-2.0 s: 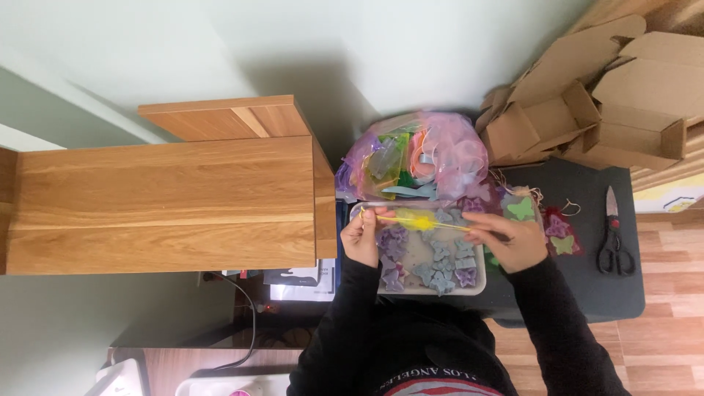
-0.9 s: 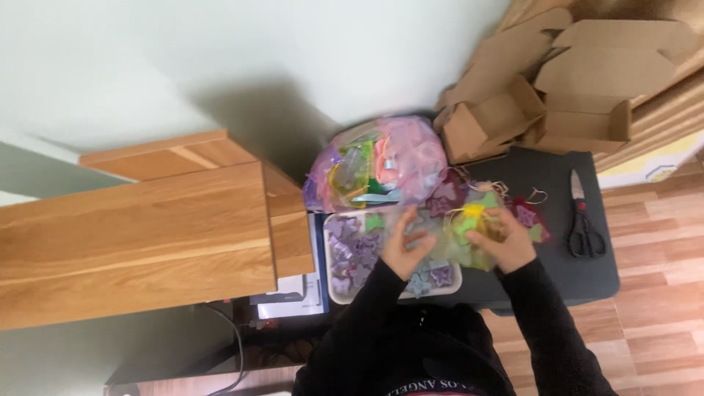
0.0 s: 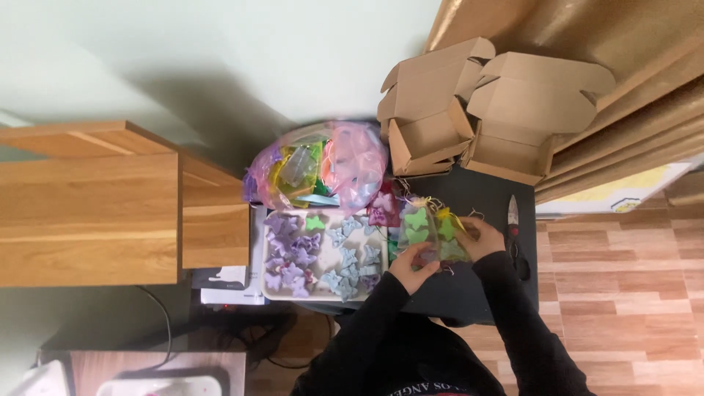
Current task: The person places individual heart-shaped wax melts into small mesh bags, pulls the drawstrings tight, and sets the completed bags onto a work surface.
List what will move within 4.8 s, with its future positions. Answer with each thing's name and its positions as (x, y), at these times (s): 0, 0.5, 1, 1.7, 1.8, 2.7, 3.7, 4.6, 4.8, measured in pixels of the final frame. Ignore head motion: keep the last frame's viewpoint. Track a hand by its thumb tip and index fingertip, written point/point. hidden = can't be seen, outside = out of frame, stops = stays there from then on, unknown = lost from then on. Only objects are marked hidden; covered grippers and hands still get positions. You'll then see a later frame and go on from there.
yellow mesh bag with green wax melts: (449, 235) (460, 244) stops
sheer gray mesh bag: hidden hidden hidden (322, 183) (318, 182) (322, 255) (315, 261) (307, 267) (312, 271)
left hand: (437, 265)/(428, 243) (376, 246)/(372, 232) (320, 217)/(313, 199) (321, 187)/(319, 184) (318, 185)/(316, 180) (305, 257)/(314, 253) (299, 262)/(299, 265) (303, 301)/(294, 241) (321, 291)/(306, 244)
right hand: (455, 231)/(458, 218) (404, 232)/(400, 219) (316, 219)/(309, 206) (319, 185)/(312, 173) (317, 185)/(309, 173) (332, 253)/(332, 244) (328, 257)/(330, 252) (323, 278)/(316, 261) (323, 279)/(320, 267)

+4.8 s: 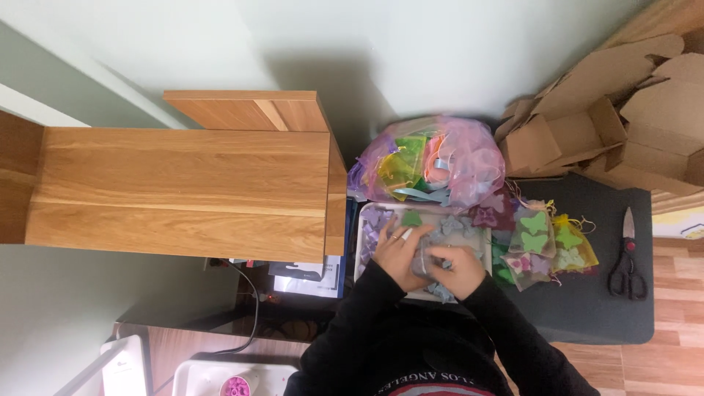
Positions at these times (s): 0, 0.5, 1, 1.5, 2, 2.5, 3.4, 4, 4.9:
sheer gray mesh bag: (424, 256) (416, 250) (415, 248) (414, 245) (415, 240) (413, 243) (429, 267) (427, 260) (391, 235)
light blue butterfly wax melt: hidden hidden hidden (445, 238) (428, 233) (412, 241) (425, 249) (427, 246) hidden
left hand: (438, 278)/(430, 226) (425, 268)/(410, 233) (422, 265)/(406, 231) (422, 260)/(405, 227) (424, 255)/(408, 222) (423, 248)/(408, 224) (412, 237)/(417, 233) (417, 238)/(412, 236) (394, 259)/(379, 224)
right hand: (429, 267)/(424, 254) (454, 250)/(454, 241) (440, 259)/(454, 246) (448, 236)/(450, 233) (435, 233)/(444, 225) (415, 251)/(423, 244) (439, 241)/(432, 235) (437, 251)/(438, 248) (424, 221)/(422, 212)

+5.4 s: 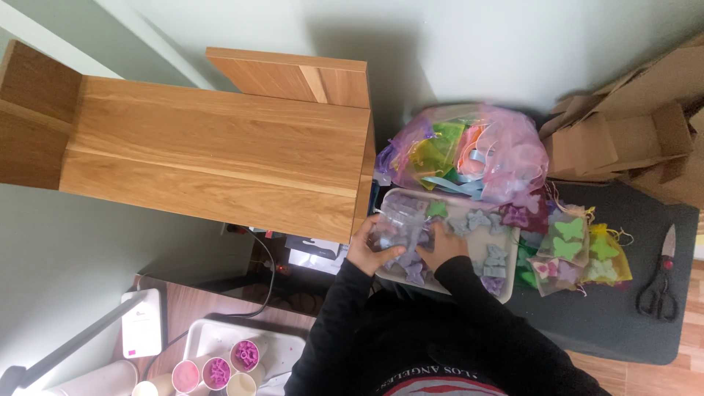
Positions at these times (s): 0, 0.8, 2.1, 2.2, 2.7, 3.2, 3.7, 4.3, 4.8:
sheer gray mesh bag: (397, 229) (426, 241) (440, 253) (441, 253) (451, 256) (452, 251) (451, 254) (451, 245) (453, 233)
lavender butterfly wax melt: hidden (467, 216) (444, 243) (446, 243) (454, 246) (452, 242) (449, 249) (448, 242) (449, 228)
left hand: (404, 251)/(388, 217) (426, 269)/(417, 226) (433, 245)/(439, 239) (431, 240)/(440, 242) (439, 231)/(449, 227) (436, 225)/(442, 221) (433, 224)/(439, 226) (428, 217)/(435, 220) (405, 204)/(415, 210)
right hand: (416, 248)/(433, 230) (471, 222)/(485, 204) (452, 256)/(447, 239) (453, 257)/(449, 238) (464, 262)/(469, 242) (469, 259)/(467, 245) (476, 258)/(473, 252) (476, 251)/(474, 235) (517, 244)/(520, 229)

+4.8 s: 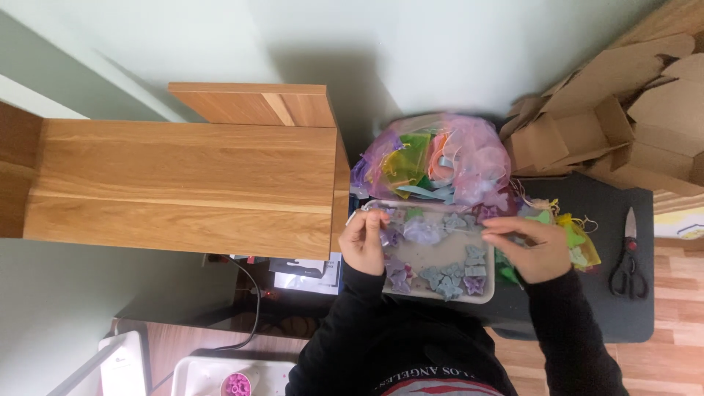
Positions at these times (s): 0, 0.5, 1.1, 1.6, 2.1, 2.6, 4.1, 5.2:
sheer gray mesh bag: (424, 236) (448, 247) (470, 242) (552, 237) (530, 229) (555, 233) stops
light blue butterfly wax melt: hidden hidden (486, 257) (562, 247) (536, 237) hidden (557, 243) (557, 243)
lavender butterfly wax melt: (421, 232) (451, 232) (482, 231) (562, 225) (534, 217) hidden (553, 225) (553, 225)
yellow mesh drawstring bag: (400, 167) (400, 167) (400, 167) (400, 167) (400, 167) (400, 167) (407, 187) (401, 262)
left hand: (375, 214)/(386, 218) (441, 225)/(449, 231) (451, 225)/(427, 194) (502, 257)/(490, 231) (512, 257)/(493, 233) (472, 234)/(464, 219) (400, 201)/(384, 187) (413, 261)/(403, 254)
right hand: (486, 240)/(487, 225) (452, 256)/(452, 219) (490, 239)/(488, 221) (566, 229)/(578, 221) (538, 220)/(543, 210) (504, 208)/(500, 199) (424, 190)/(418, 183) (417, 254)/(413, 245)

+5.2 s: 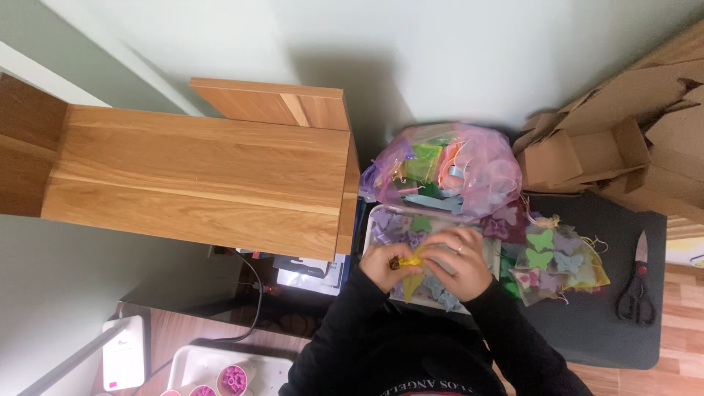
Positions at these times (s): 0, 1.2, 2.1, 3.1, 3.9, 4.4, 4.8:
yellow mesh drawstring bag: (411, 270) (395, 267) (393, 249) (411, 256) (419, 259) (422, 283) (421, 276)
lilac wax melt with pink spots: hidden hidden hidden (423, 252) (421, 255) (423, 266) (423, 268)
left hand: (422, 270)/(412, 261) (413, 290)/(384, 230) (407, 258)/(382, 227) (428, 272)/(407, 226) (442, 277)/(416, 220) (417, 246)/(416, 227) (415, 239)/(409, 225)
right hand: (427, 263)/(423, 253) (412, 271)/(397, 252) (423, 294)/(411, 270) (428, 265)/(432, 244) (432, 257)/(435, 251) (439, 260)/(438, 252) (434, 269)/(434, 254)

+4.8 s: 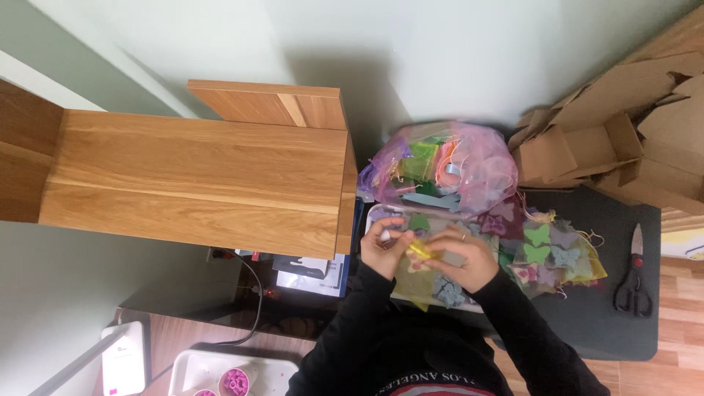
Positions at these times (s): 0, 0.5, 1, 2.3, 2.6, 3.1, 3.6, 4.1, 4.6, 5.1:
yellow mesh drawstring bag: (416, 270) (418, 261) (431, 255) (393, 248) (388, 246) (395, 247) (399, 246) (405, 252) (399, 242) (418, 247)
purple butterfly wax melt: (413, 238) (413, 238) (413, 238) (413, 238) (413, 238) (417, 232) (407, 238) (403, 249) (394, 244) (411, 251)
left hand: (410, 235)/(403, 222) (413, 237)/(402, 217) (414, 253)/(422, 239) (412, 263)/(392, 241) (408, 261)/(384, 235) (411, 264)/(388, 233) (415, 264)/(395, 232) (423, 268)/(404, 236) (419, 254)/(390, 228) (413, 252)/(411, 229)
right hand: (429, 264)/(429, 249) (433, 257)/(430, 252) (444, 248)/(435, 247) (425, 231)/(419, 222) (424, 245)/(419, 229) (420, 244)/(421, 225) (414, 255)/(414, 228) (411, 261)/(408, 239) (410, 262)/(408, 253) (435, 243)/(433, 238)

